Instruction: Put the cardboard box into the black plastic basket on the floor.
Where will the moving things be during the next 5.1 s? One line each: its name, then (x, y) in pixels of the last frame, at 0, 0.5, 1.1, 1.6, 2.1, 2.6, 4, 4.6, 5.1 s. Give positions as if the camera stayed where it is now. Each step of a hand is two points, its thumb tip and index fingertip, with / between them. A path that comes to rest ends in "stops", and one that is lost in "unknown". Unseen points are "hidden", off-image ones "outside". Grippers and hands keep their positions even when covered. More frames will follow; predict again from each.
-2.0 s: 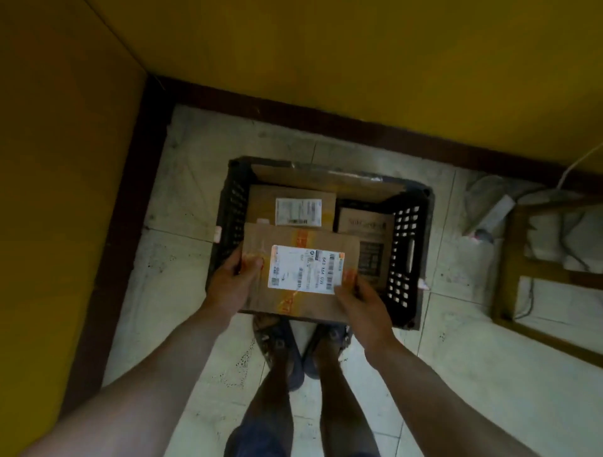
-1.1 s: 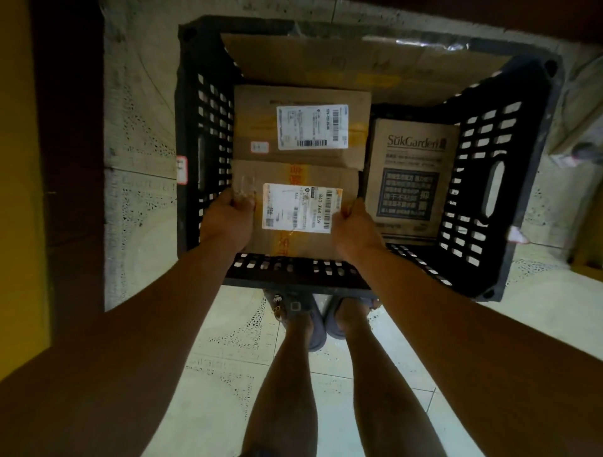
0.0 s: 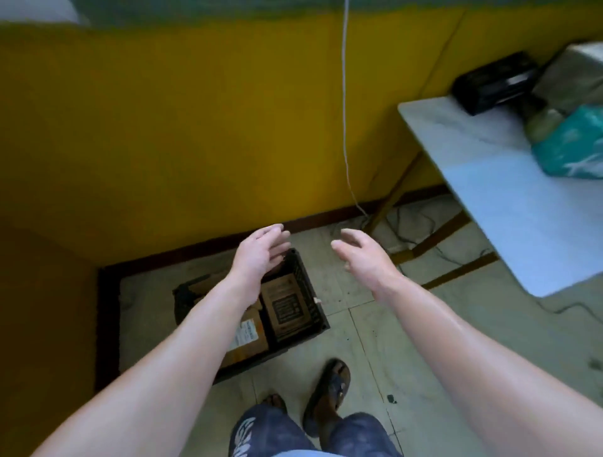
left hand: (277, 227)/(287, 225) (564, 203)/(564, 202) outside outside outside outside outside outside outside
right hand: (333, 239)/(339, 227) outside outside outside outside outside outside outside outside

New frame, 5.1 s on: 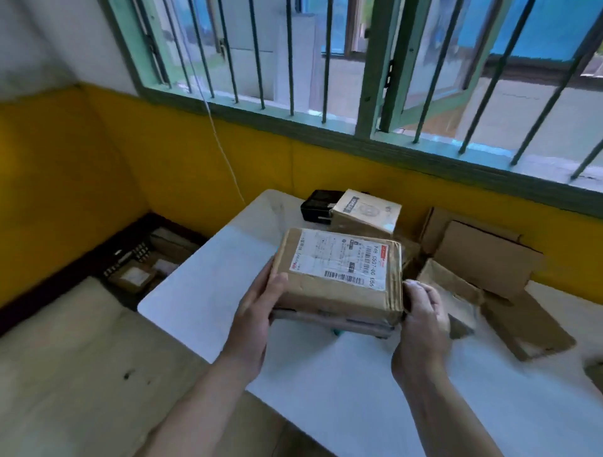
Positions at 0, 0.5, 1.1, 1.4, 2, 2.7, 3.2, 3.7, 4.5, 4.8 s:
cardboard box with red-cornered white label: (339, 279) (115, 289) (34, 256) (71, 243) (112, 250) (153, 283) (155, 293) stops
left hand: (283, 273)/(289, 250) (32, 308)/(41, 284) outside (37, 256)/(33, 239) (94, 248)/(98, 245) (141, 281)/(147, 278) (144, 292)/(152, 291) (140, 261)/(145, 263) (125, 212)/(134, 215) (143, 259)/(152, 264)
right hand: (408, 282)/(402, 283) (175, 264)/(163, 269) (69, 233)/(70, 239) (94, 230)/(94, 229) (120, 242)/(131, 244) (153, 284)/(160, 285) (154, 293)/(162, 296) (150, 265)/(149, 268) (122, 228)/(134, 232) (137, 302)/(148, 300)

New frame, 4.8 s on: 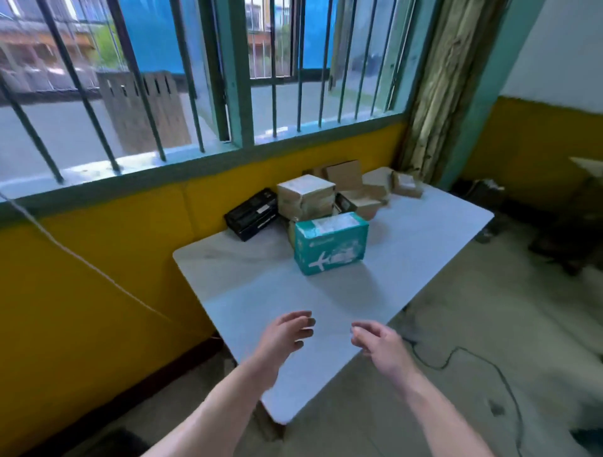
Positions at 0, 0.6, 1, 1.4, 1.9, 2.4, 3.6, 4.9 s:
cube-shaped cardboard box with clear tape: (305, 198) (305, 198) (305, 198) (304, 201) (322, 177) (337, 179) (370, 136) outside
left hand: (305, 321)/(313, 314) (340, 222)/(341, 219) (309, 190)/(303, 187) (302, 185)/(285, 190) (329, 180)/(314, 167) (332, 172)/(324, 168) (360, 147)/(361, 130) outside
right hand: (353, 332)/(348, 328) (376, 241)/(372, 239) (365, 198)/(360, 198) (352, 195)/(347, 195) (344, 169)/(335, 172) (354, 171)/(348, 161) (389, 129)/(376, 116) (209, 448)/(187, 421)

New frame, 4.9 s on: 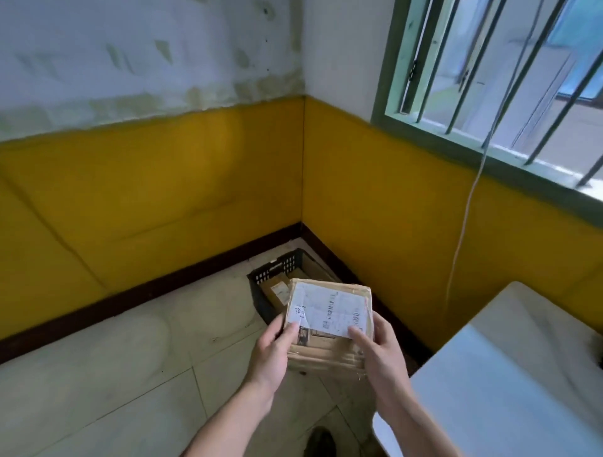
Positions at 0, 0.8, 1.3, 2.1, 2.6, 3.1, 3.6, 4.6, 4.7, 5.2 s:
cube-shaped cardboard box with clear tape: (328, 325) (315, 281) (324, 303) (327, 301) (329, 308) stops
left hand: (297, 320)/(301, 310) (302, 269)/(305, 266) (314, 291)/(319, 291) (319, 288)/(322, 289) (344, 238)/(351, 242) (412, 287)/(423, 294) outside outside outside outside
right hand: (346, 325)/(361, 309) (324, 275)/(335, 274) (324, 299)/(330, 300) (330, 296)/(331, 297) (351, 255)/(360, 260) (411, 318)/(428, 320) outside outside outside outside

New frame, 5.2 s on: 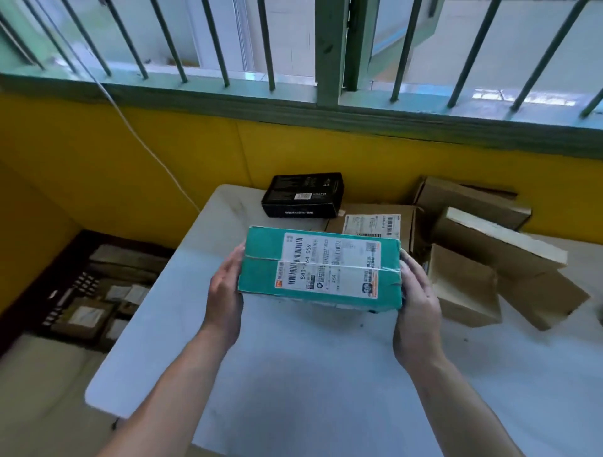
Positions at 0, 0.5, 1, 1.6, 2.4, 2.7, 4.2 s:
teal box with airplane print: (320, 269) (344, 246) (336, 261) (112, 338) outside outside (107, 284)
left hand: (245, 254)/(260, 244) (228, 222)/(246, 209) (218, 244)/(235, 226) outside/(0, 358) outside outside (82, 276)/(87, 275)
right hand: (397, 267)/(392, 246) (469, 249)/(453, 208) (456, 260)/(444, 222) (163, 303)/(138, 290) (3, 270)/outside (14, 256)/(16, 255) (108, 284)/(111, 279)

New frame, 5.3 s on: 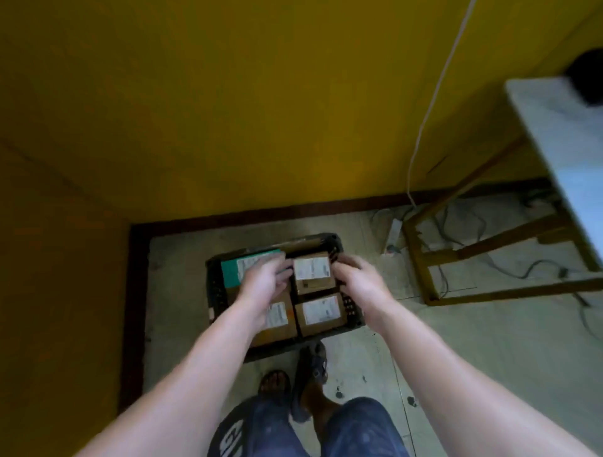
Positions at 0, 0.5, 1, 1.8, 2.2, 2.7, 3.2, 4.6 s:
left hand: (283, 257)/(288, 256) (561, 253)/(553, 242) outside outside outside outside outside outside
right hand: (333, 264)/(335, 252) outside outside outside outside outside outside outside

